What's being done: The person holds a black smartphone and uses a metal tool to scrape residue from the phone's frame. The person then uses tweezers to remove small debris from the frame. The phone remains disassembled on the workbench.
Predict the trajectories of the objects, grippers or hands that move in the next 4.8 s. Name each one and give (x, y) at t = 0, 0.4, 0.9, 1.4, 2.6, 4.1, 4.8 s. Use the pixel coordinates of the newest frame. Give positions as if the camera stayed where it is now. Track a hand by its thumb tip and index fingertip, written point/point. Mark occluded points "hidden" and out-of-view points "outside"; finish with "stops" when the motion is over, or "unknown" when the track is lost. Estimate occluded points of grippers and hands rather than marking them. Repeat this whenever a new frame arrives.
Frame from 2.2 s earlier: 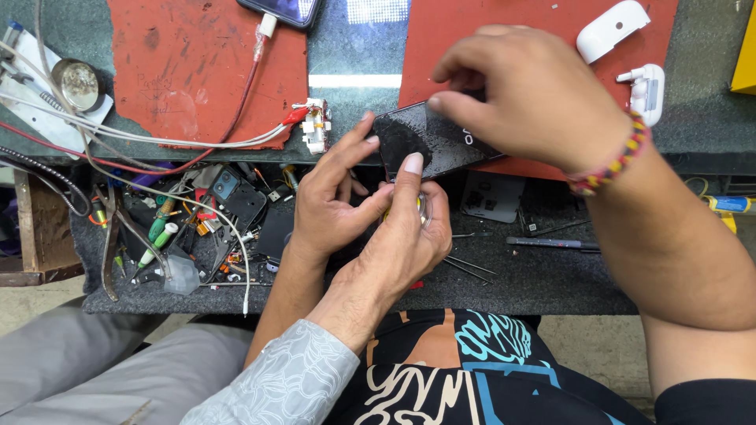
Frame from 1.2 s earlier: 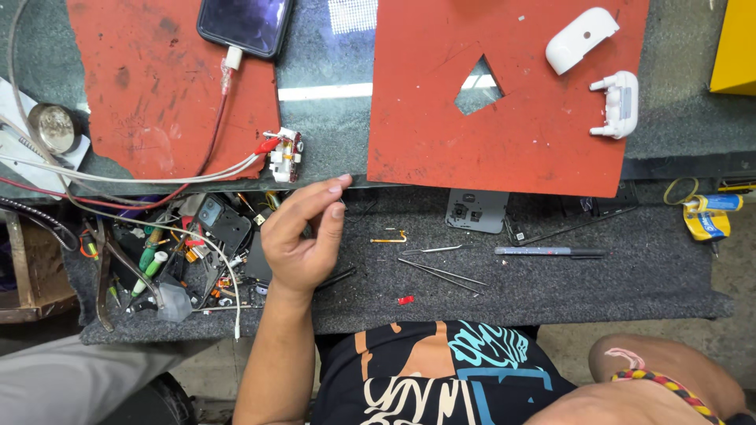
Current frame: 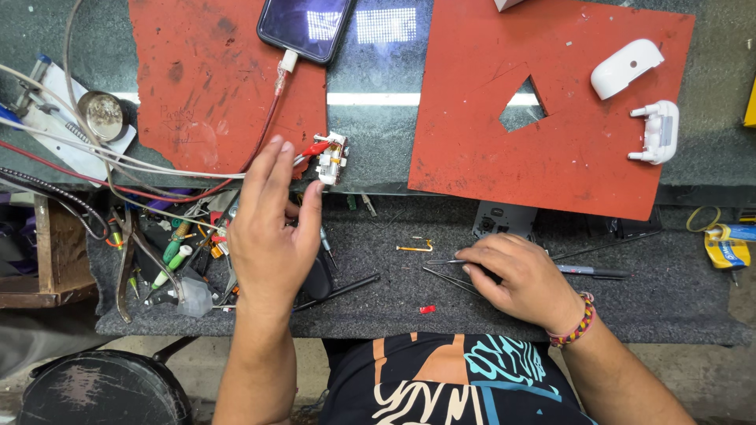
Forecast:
white earbud case circuit module: (332, 157) (334, 163) (333, 151) (330, 152) (341, 137) (332, 146) (332, 146)
left hand: (316, 186)/(289, 146) (345, 193)/(308, 148) (333, 179)/(305, 136) (308, 156)/(305, 124) (349, 161)/(334, 141) (406, 248)/(403, 238) (403, 253)/(401, 241)
right hand: (470, 272)/(463, 258) (466, 271)/(461, 256) (464, 271)/(456, 255) (462, 272)/(455, 255) (461, 269)/(454, 253) (482, 279)/(481, 264) (500, 285)/(492, 266)

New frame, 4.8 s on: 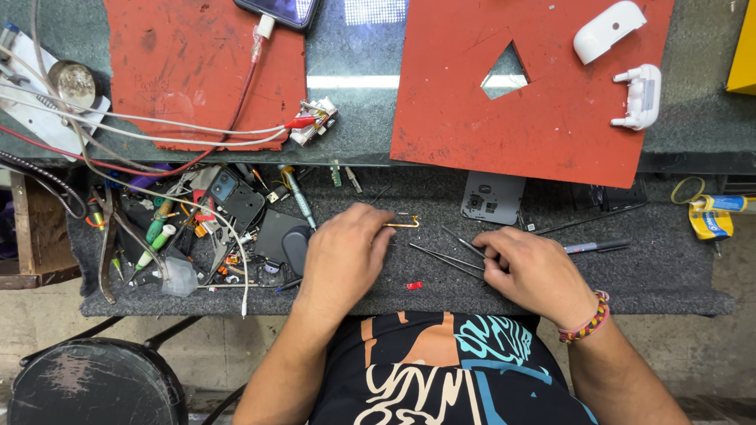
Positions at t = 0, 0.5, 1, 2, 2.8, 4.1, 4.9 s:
orange flex cable: (404, 223) (406, 222) hidden hidden hidden (507, 218) (453, 214)
grey phone back cover: (493, 197) (493, 197) (493, 197) (493, 197) (493, 197) (459, 203) (447, 205)
black phone frame: (582, 205) (582, 205) (582, 205) (582, 205) (582, 205) (582, 205) (567, 212)
left hand: (392, 232)/(390, 220) (391, 233)/(386, 228) (423, 263)/(420, 258) (434, 283)/(430, 273) (459, 254)/(451, 225) (415, 242)/(441, 199) (394, 247)/(402, 200)
right hand: (490, 264)/(481, 245) (482, 267)/(478, 251) (459, 268)/(457, 236) (456, 278)/(454, 264) (567, 204)/(573, 195) (514, 237)/(517, 223) (572, 245)/(580, 181)

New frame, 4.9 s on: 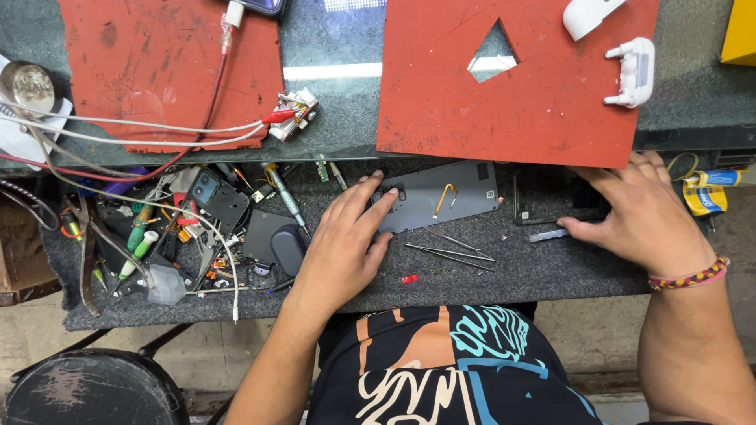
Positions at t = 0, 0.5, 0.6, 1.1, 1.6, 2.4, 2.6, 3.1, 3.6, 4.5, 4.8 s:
grey phone back cover: (439, 196) (437, 200) (478, 205) stops
black phone frame: (561, 196) (493, 218) (449, 213) (434, 200) (439, 205) (515, 144) (514, 123) (519, 126) (518, 121) (517, 133) (515, 134)
metal tweezers: (451, 255) (451, 255) (451, 255) (451, 255) (451, 255) (451, 255) (451, 255) (438, 255) (577, 276) (562, 98) (559, 95)
left hand: (388, 240)/(393, 192) (387, 246)/(387, 185) (388, 247)/(387, 184) (402, 246)/(382, 174) (396, 249)/(377, 179) (395, 242)/(376, 189) (395, 228)/(389, 199) (471, 194)/(465, 138) (483, 175)/(467, 118) (486, 178)/(477, 121) (486, 178)/(479, 122)
right hand: (567, 228)/(572, 162) (506, 247)/(500, 186) (467, 246)/(454, 193) (472, 239)/(461, 173) (489, 241)/(480, 176) (554, 215)/(585, 134) (541, 210)/(569, 163) (470, 273)/(463, 260) (542, 292)/(543, 276) (520, 98)/(542, 100) (517, 96)/(540, 102)

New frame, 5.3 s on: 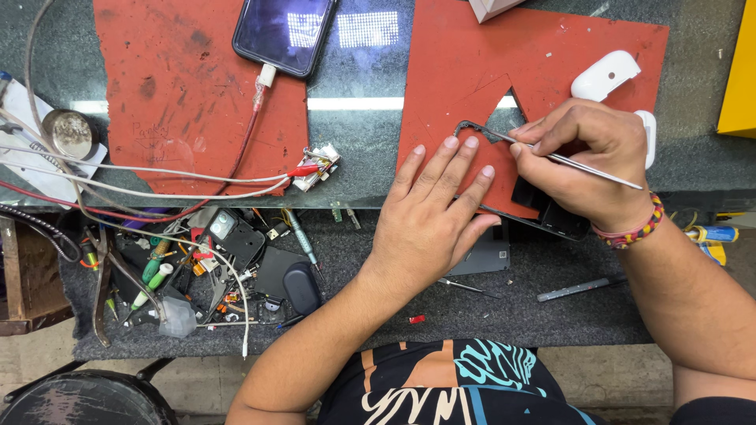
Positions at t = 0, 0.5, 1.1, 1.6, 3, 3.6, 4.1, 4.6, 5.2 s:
metal tweezers: (561, 159) (549, 147) (556, 149) (561, 155) (553, 143) (554, 145) (552, 145) (559, 145) (552, 136)
right hand: (516, 147)/(539, 155) (503, 140)/(521, 139) (506, 140)/(523, 141) (507, 142)/(529, 147) (497, 129)/(517, 132) (496, 132)/(518, 138) (494, 130)/(516, 139) (503, 127)/(525, 140) (493, 127)/(520, 134)

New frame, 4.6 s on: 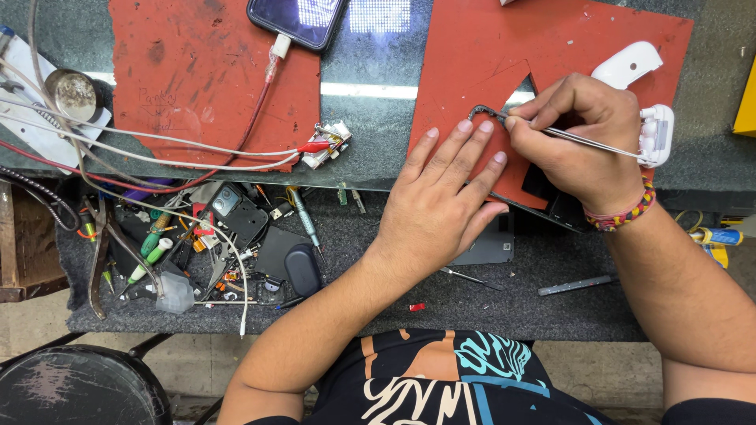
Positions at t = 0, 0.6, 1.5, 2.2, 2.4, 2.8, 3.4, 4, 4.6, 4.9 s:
metal tweezers: (572, 137) (565, 128) (580, 137) (583, 134) (585, 136) (591, 133) (582, 138) (587, 140) (592, 138) (583, 137)

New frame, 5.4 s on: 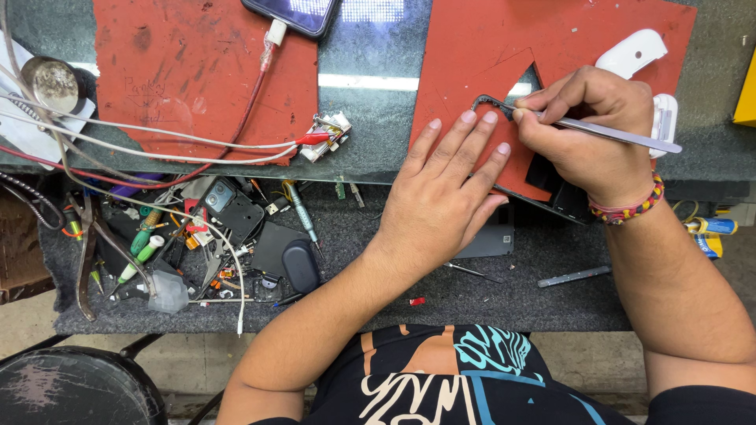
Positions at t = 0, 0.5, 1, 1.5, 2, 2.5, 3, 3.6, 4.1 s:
metal tweezers: (591, 128) (585, 123) (590, 124) (588, 135) (613, 118) (588, 134) (582, 132) (586, 131) (573, 144)
right hand: (521, 113)/(548, 125) (515, 110)/(540, 120) (519, 113)/(543, 125) (525, 106)/(544, 108) (537, 102)/(556, 92) (524, 118)/(551, 129) (518, 118)/(541, 128) (525, 118)/(548, 127) (509, 118)/(535, 128)

